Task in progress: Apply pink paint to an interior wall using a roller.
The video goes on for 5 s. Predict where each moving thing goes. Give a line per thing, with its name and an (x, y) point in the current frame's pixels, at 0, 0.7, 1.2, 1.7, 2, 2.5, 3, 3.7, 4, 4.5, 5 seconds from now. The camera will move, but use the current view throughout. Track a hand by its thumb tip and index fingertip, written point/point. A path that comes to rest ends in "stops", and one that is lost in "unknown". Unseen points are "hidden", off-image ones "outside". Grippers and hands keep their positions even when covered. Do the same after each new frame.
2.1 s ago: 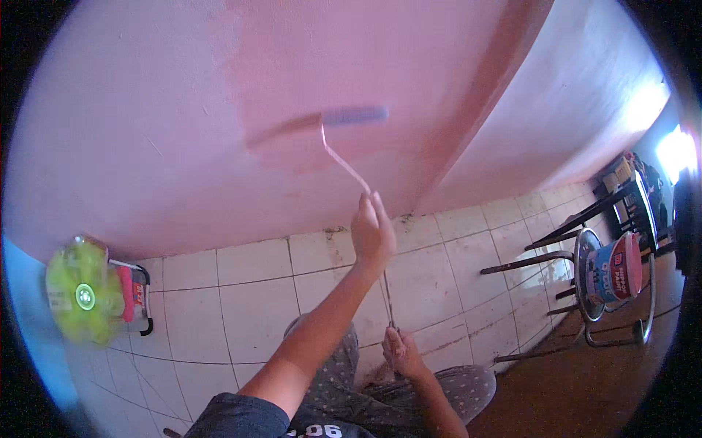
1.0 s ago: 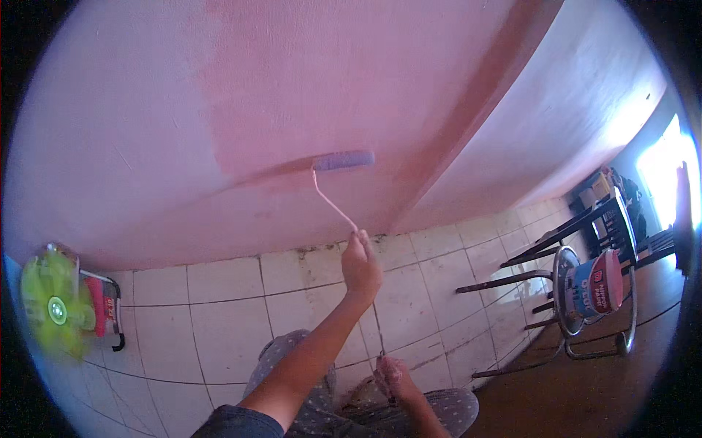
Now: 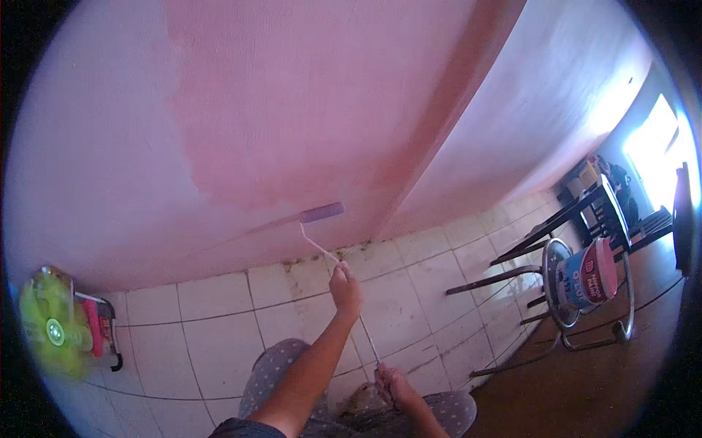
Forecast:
long-handled paint roller: (321, 212) (337, 182) (347, 185) (368, 173) (350, 200) (354, 201) (359, 206) (355, 232) (350, 214) (238, 176) (212, 190)
left hand: (344, 262)/(346, 265) (359, 247)/(358, 253) (368, 249)/(367, 251) (382, 242)/(381, 244) (374, 250)/(372, 253) (378, 250)/(378, 257) (381, 251)/(381, 258) (370, 266)/(368, 272) (361, 264)/(360, 271) (264, 253)/(290, 267) (237, 251)/(255, 266)
right hand: (383, 363)/(384, 382) (394, 360)/(388, 381) (392, 364)/(392, 379) (411, 350)/(409, 371) (409, 350)/(406, 368) (403, 358)/(406, 366) (405, 358)/(409, 372) (391, 350)/(393, 369) (365, 369)/(367, 381) (337, 380)/(345, 382) (304, 391)/(314, 384)

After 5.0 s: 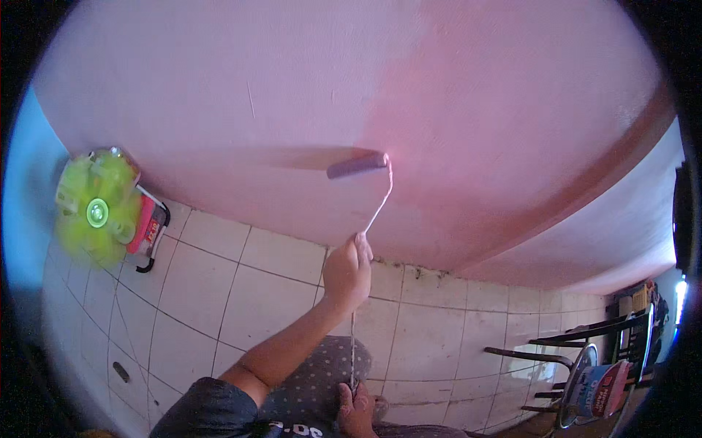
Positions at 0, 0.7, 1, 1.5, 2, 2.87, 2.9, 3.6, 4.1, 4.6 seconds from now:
long-handled paint roller: (359, 165) (375, 184) (373, 174) (373, 74) (354, 166) (447, 42) (441, 41) (408, 51) (404, 59) (397, 87)
left hand: (364, 235)/(369, 255) (368, 244)/(369, 263) (353, 238)/(348, 257) (362, 175)/(354, 205) (342, 228)/(336, 249) (300, 273)/(300, 275) (298, 272)/(298, 274) (381, 244)/(371, 227) (401, 175)/(392, 168) (372, 194)/(359, 170)
right hand: (346, 385)/(354, 381) (317, 392)/(316, 388) (282, 381)/(281, 389) (298, 355)/(302, 358) (281, 374)/(283, 380) (418, 313)/(423, 318) (416, 316)/(421, 321) (388, 321)/(399, 323) (345, 366)/(366, 330) (315, 366)/(334, 328)

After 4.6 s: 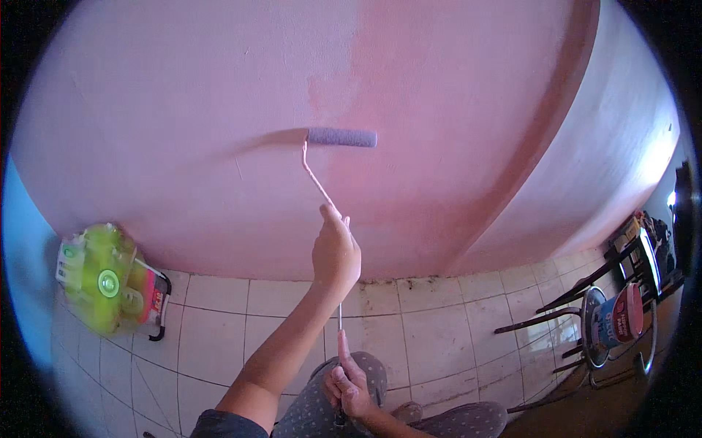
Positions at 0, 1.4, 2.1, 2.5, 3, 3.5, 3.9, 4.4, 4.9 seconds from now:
long-handled paint roller: (341, 137) (338, 153) (339, 119) (332, 188) (333, 208) (352, 136) (349, 135) (355, 129) (356, 130)
left hand: (343, 221)/(328, 206) (349, 228)/(338, 224) (350, 208)/(336, 202) (345, 252)/(335, 248) (346, 265)/(337, 263) (368, 217)/(358, 215) (363, 219)/(353, 215) (366, 210)/(356, 207) (365, 208)/(353, 201)
right hand: (338, 367)/(344, 336) (335, 380)/(351, 351) (338, 366)/(354, 337) (337, 387)/(352, 360) (339, 389)/(337, 382) (355, 371)/(373, 343) (354, 369)/(366, 346) (352, 368)/(368, 344) (349, 365)/(361, 342)

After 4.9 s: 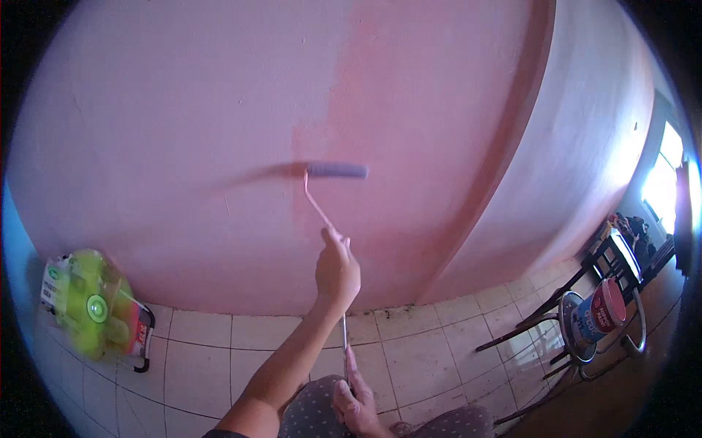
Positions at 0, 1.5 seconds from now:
long-handled paint roller: (337, 171) (356, 173)
left hand: (346, 239)/(335, 233) (362, 239)/(349, 233)

